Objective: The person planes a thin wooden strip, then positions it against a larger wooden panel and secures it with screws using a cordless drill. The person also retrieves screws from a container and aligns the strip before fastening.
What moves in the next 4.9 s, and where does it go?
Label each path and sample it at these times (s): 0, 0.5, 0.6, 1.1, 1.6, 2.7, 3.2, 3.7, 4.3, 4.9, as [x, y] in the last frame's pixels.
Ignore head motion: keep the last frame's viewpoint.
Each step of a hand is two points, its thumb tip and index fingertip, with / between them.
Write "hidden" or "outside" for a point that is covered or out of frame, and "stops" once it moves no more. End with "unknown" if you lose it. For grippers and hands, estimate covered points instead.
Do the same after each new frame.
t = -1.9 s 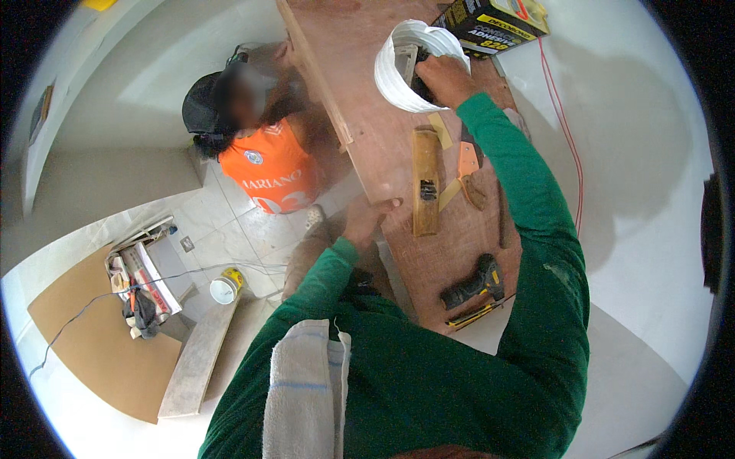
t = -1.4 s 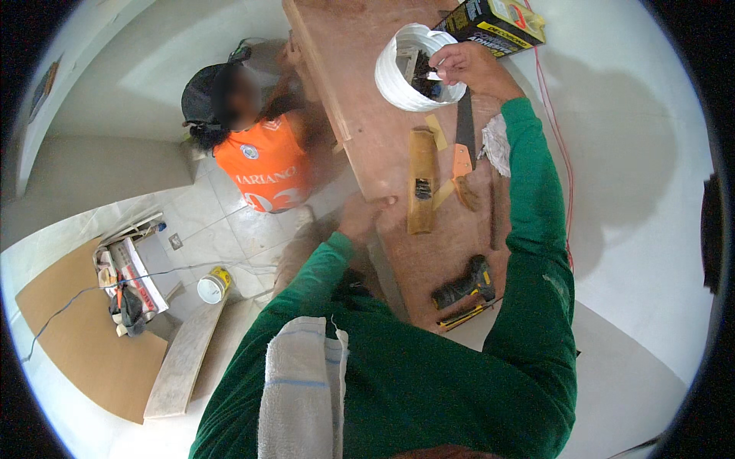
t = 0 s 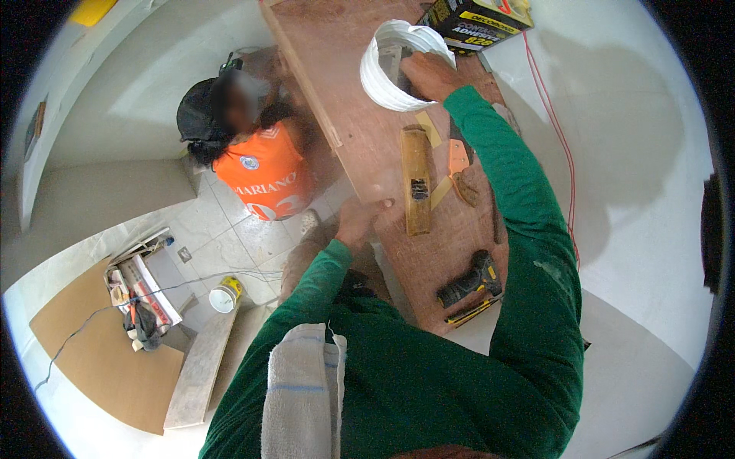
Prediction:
small black screw: hidden [420, 62] [420, 61] [439, 64] [410, 60] [343, 158] [385, 162] [365, 164] [355, 159] hidden
left hand: [388, 205]/[383, 198] [388, 205]/[385, 197] [388, 205]/[384, 197] [388, 206]/[384, 196] [394, 201]/[392, 193] [409, 198]/[401, 194] [405, 199]/[399, 190] [399, 199]/[394, 191] [400, 198]/[397, 189] [402, 198]/[395, 196]
right hand: [413, 76]/[411, 70] [434, 63]/[429, 57] [436, 64]/[431, 57] [454, 55]/[455, 53] [428, 64]/[419, 56] [357, 147]/[353, 145] [393, 153]/[389, 146] [372, 158]/[369, 152] [365, 156]/[364, 147] [371, 158]/[368, 151]

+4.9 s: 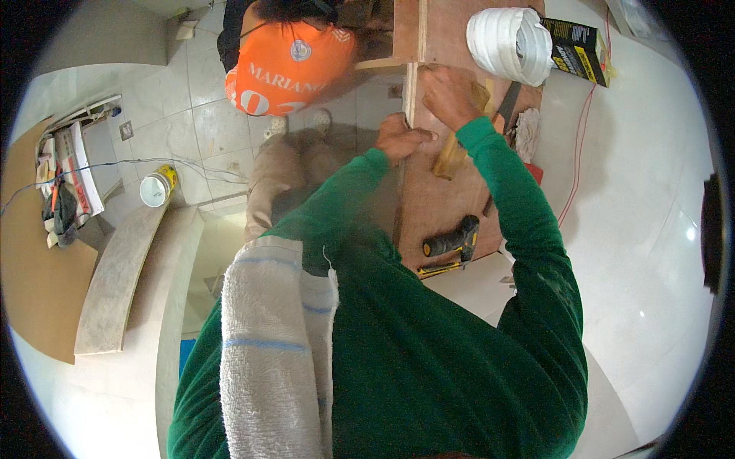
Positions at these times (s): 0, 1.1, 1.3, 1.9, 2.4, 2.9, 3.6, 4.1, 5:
black and yellow cordless drill: [465, 236] [465, 236] [462, 239] [550, 227] [542, 131] [517, 112] [517, 113] [508, 105] [507, 105]
left hand: [431, 138]/[419, 132] [426, 137]/[420, 123] [421, 134]/[417, 123] [423, 137]/[412, 129] [434, 141]/[423, 128] [431, 141]/[422, 130] [431, 142]/[420, 131] [430, 143]/[422, 130] [439, 120]/[425, 111]
right hand: [427, 89]/[427, 81] [451, 235]/[457, 246] [444, 225]/[445, 240] [515, 229]/[519, 213] [513, 144]/[513, 140] [493, 126]/[497, 111] [493, 127]/[496, 114] [489, 124]/[494, 103] [491, 128]/[495, 106]

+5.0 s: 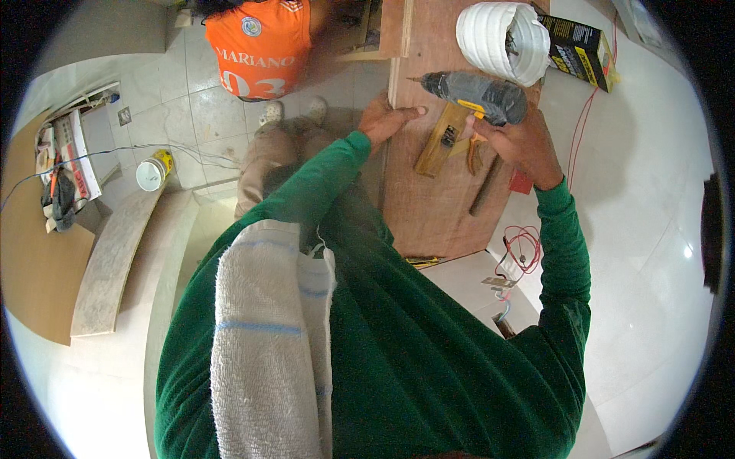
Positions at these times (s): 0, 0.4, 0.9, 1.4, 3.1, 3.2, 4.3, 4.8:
black and yellow cordless drill: [481, 96] [482, 97] [484, 97] [482, 100] [466, 109] [466, 108] [520, 148] [435, 205]
left hand: [422, 111]/[410, 100] [422, 115]/[415, 108] [424, 116]/[413, 113] [422, 119]/[408, 114] [423, 123]/[412, 118] [423, 122]/[413, 118] [391, 65]/[405, 73] [377, 62]/[389, 69]
right hand: [471, 120]/[478, 98] [472, 118]/[478, 99] [474, 119]/[481, 110] [475, 124]/[483, 117] [482, 121]/[472, 82] [483, 121]/[471, 83] [494, 160]/[505, 148] [431, 215]/[451, 201]

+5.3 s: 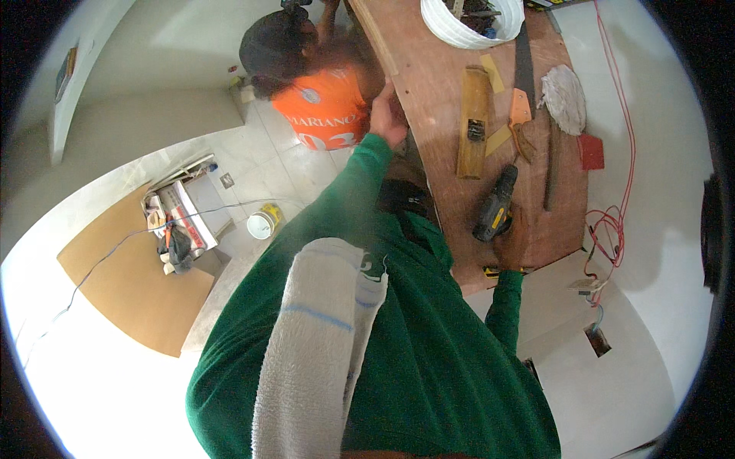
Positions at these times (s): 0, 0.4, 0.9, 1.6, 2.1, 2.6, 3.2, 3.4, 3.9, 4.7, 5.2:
black and yellow cordless drill: [495, 211] [487, 207] [486, 210] [486, 210] [486, 210] [483, 210] [481, 332] [433, 358] [393, 365] [427, 351] [448, 347]
small black screw: hidden hidden hidden hidden outside [484, 97] [459, 235] [449, 270] [421, 299] [440, 291] [445, 294]
left hand: [387, 76]/[410, 73] [382, 86]/[384, 94] [471, 17]/[474, 16] [465, 22]/[465, 18] [481, 7]/[481, 2] [506, 6]/[507, 6] [465, 218]/[467, 222] [449, 255]/[451, 257] [424, 288]/[423, 292] [440, 287]/[440, 293] [441, 292]/[440, 294]
right hand: [497, 226]/[509, 203] [488, 225]/[505, 197] [488, 222]/[501, 199] [485, 226]/[499, 202] [486, 226]/[502, 201] [491, 227]/[500, 203] [456, 319]/[462, 308] [413, 341]/[419, 335] [377, 350]/[381, 344] [414, 337]/[415, 336] [429, 335]/[431, 336]

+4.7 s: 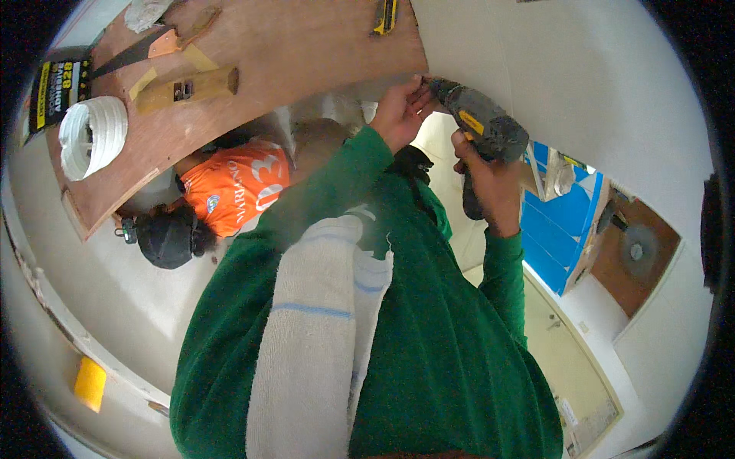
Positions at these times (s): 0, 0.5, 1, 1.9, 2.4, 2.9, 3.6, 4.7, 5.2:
black and yellow cordless drill: [482, 122] [483, 88] [476, 73] [473, 74] [472, 77] [473, 74] [460, 67] [457, 62] [464, 65]
small black screw: [419, 78] [410, 59] [409, 59] [408, 67] [407, 68] [406, 65] [405, 77] stops
left hand: [415, 77]/[426, 78] [422, 76]/[427, 78] [422, 78]/[429, 78] [419, 82]/[428, 85] [419, 82]/[427, 82] [419, 81]/[429, 85] [396, 65]/[395, 60] [410, 83]/[398, 65] [416, 88]/[402, 66]
right hand: [456, 136]/[464, 131] [459, 111]/[469, 106] [456, 96]/[465, 99] [451, 103]/[460, 105] [451, 105]/[461, 105] [453, 103]/[462, 104] [446, 72]/[454, 64] [444, 73]/[455, 72] [452, 78]/[460, 75]

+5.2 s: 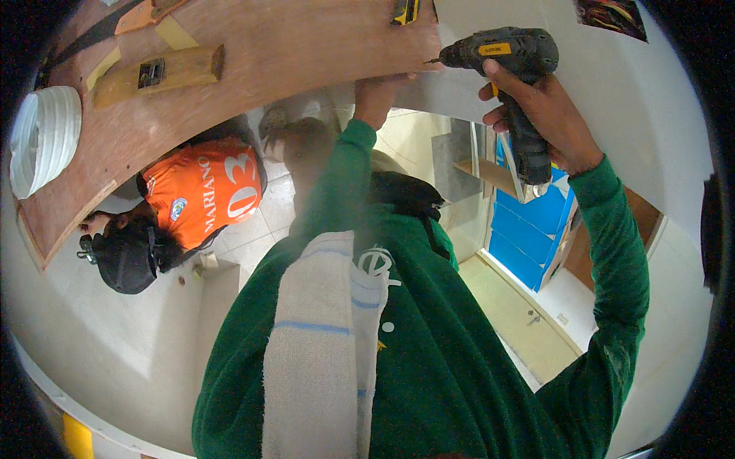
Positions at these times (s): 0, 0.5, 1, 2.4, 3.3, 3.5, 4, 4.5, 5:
black and yellow cordless drill: [508, 55] [512, 71] [521, 87] [530, 99] [523, 98] [522, 101] [517, 92] [500, 209] [496, 205]
small black screw: [427, 62] [427, 62] [435, 68] [442, 76] [444, 78] [444, 79] [443, 79] hidden hidden
left hand: [416, 80]/[401, 55] [413, 64]/[394, 58] [420, 75]/[401, 70] [427, 79]/[430, 80] [435, 76]/[430, 74] [430, 75]/[427, 73] [431, 74]/[416, 66] [433, 73]/[408, 61] [413, 76]/[410, 75]
right hand: [487, 68]/[483, 66] [486, 95]/[488, 92] [495, 111]/[500, 115] [501, 127]/[505, 128] [495, 121]/[501, 124] [492, 127]/[501, 131] [490, 114]/[493, 116] [479, 228]/[480, 211] [479, 220]/[478, 211]

